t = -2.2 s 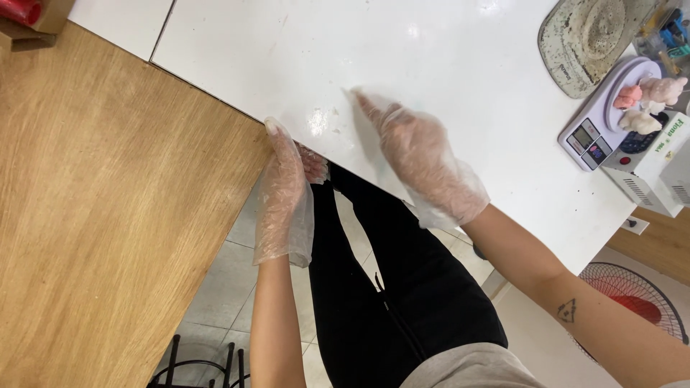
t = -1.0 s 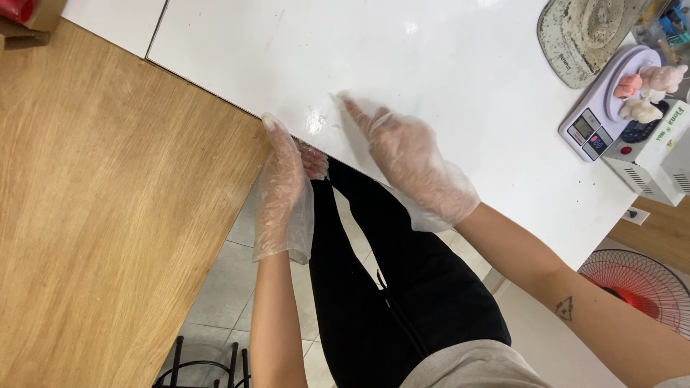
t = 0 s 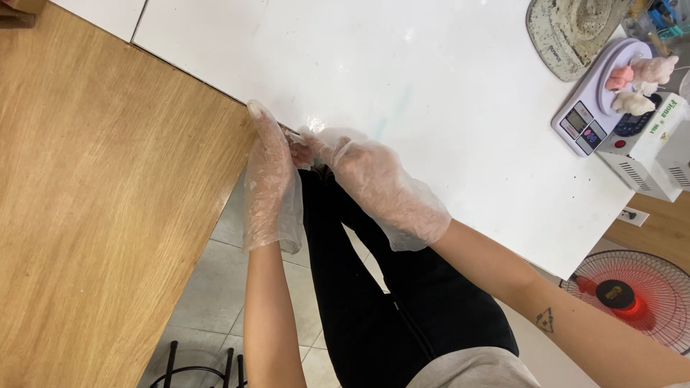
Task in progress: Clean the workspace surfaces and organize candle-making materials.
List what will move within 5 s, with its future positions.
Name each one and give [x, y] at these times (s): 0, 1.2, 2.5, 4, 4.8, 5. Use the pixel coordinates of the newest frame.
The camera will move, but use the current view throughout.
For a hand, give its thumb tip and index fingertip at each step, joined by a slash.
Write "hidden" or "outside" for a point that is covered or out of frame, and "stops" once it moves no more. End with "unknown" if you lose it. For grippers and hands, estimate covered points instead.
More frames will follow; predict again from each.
small yellow-handled scraper: [302, 138] [292, 116] [595, 219] outside outside outside
left hand: [249, 106]/[304, 148] [241, 108]/[297, 135] outside outside outside outside
right hand: [350, 151]/[313, 119] [350, 120]/[299, 103] [594, 238]/[592, 217] outside outside outside

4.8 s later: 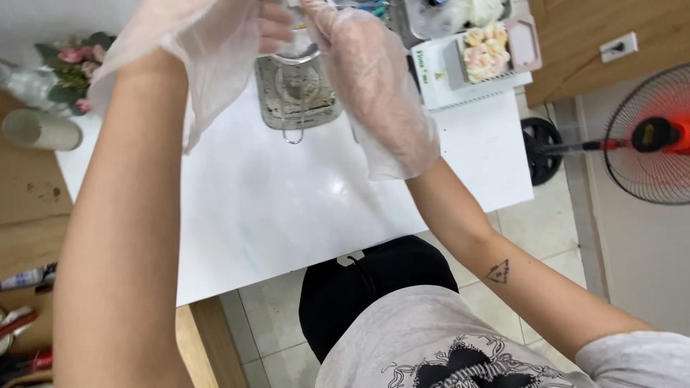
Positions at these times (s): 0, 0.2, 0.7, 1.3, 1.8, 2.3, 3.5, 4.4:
small yellow-handled scraper: [303, 24] [285, 31] [439, 136] [383, 82] [344, 151] hidden hidden hidden
left hand: outside/[290, 5] outside/[255, 13] [158, 184]/[182, 177] [226, 324]/[235, 308] outside outside outside outside
right hand: [315, 26]/outside [296, 59]/[284, 8] [439, 140]/[439, 126] [393, 80]/[382, 73] [331, 181]/[328, 170] outside outside outside

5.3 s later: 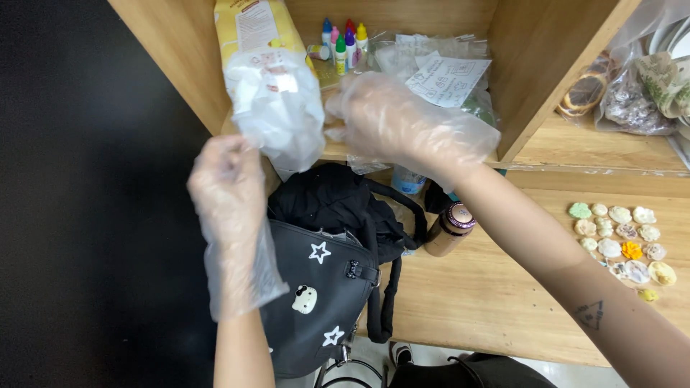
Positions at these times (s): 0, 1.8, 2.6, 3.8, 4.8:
right hand: [333, 128]/[336, 113] outside outside outside outside

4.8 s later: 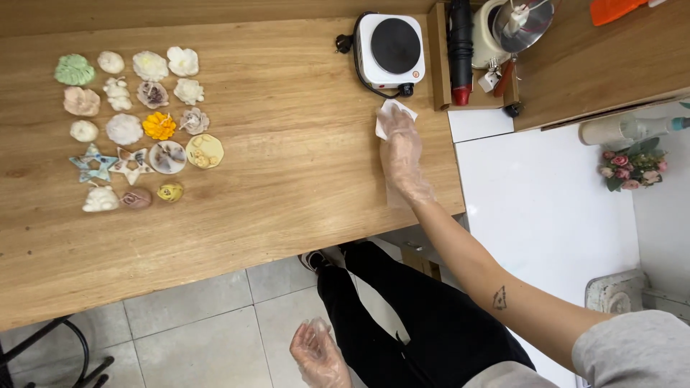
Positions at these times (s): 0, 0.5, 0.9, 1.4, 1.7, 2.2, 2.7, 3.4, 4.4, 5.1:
white tissue: [392, 117] [395, 126] [377, 123] [308, 139] [308, 130] [253, 159] [227, 252] [405, 124] hidden [515, 150]
left hand: [320, 327]/[304, 326] [327, 314]/[312, 311] [333, 312]/[318, 308] [331, 315]/[320, 313] [318, 324]/[308, 324] [315, 333]/[305, 330] [302, 333]/[294, 330] [324, 327]/[318, 325] [383, 304]/[371, 298] [439, 291]/[428, 285]
right hand: [399, 134]/[383, 110] [392, 131]/[403, 111] [394, 125]/[381, 114] [354, 143]/[337, 129] [313, 147]/[303, 145] [270, 118]/[265, 120] [251, 247]/[229, 256] [404, 130]/[398, 122] [407, 273]/[392, 270] [522, 164]/[512, 152]

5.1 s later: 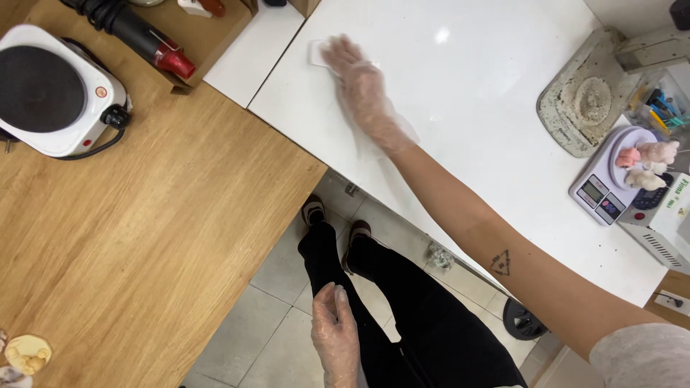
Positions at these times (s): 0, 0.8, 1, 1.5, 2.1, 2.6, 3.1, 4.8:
white tissue: [322, 53] [264, 199] [318, 246] [350, 216] [411, 10] outside hidden [506, 80]
left hand: [340, 294]/[332, 288] [335, 303]/[328, 296] [338, 302]/[332, 296] [336, 306]/[331, 300] [334, 309]/[331, 307] [370, 294]/[364, 294] [372, 283]/[368, 282] [337, 306]/[325, 304]
right hand: [341, 65]/[324, 54] [281, 185]/[277, 179] [326, 239]/[314, 240] [355, 207]/[350, 206] [436, 26]/[414, 33] [429, 1]/[404, 5] unknown

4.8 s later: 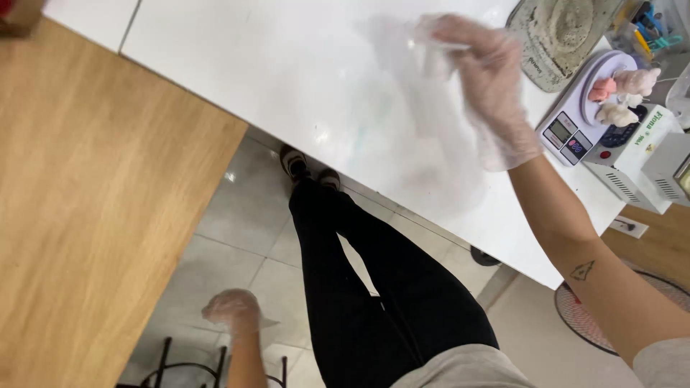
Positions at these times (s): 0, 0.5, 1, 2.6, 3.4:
white tissue: [433, 45] [452, 77] [433, 86] [261, 177] hidden
left hand: [257, 290]/[244, 289] [285, 236]/[279, 228] [337, 266]/[341, 262] [288, 260]/[286, 256] [312, 277]/[310, 276]
right hand: [456, 58]/[431, 45] [470, 77]/[465, 62] [449, 76]/[442, 67] [301, 6]/[267, 5] unknown

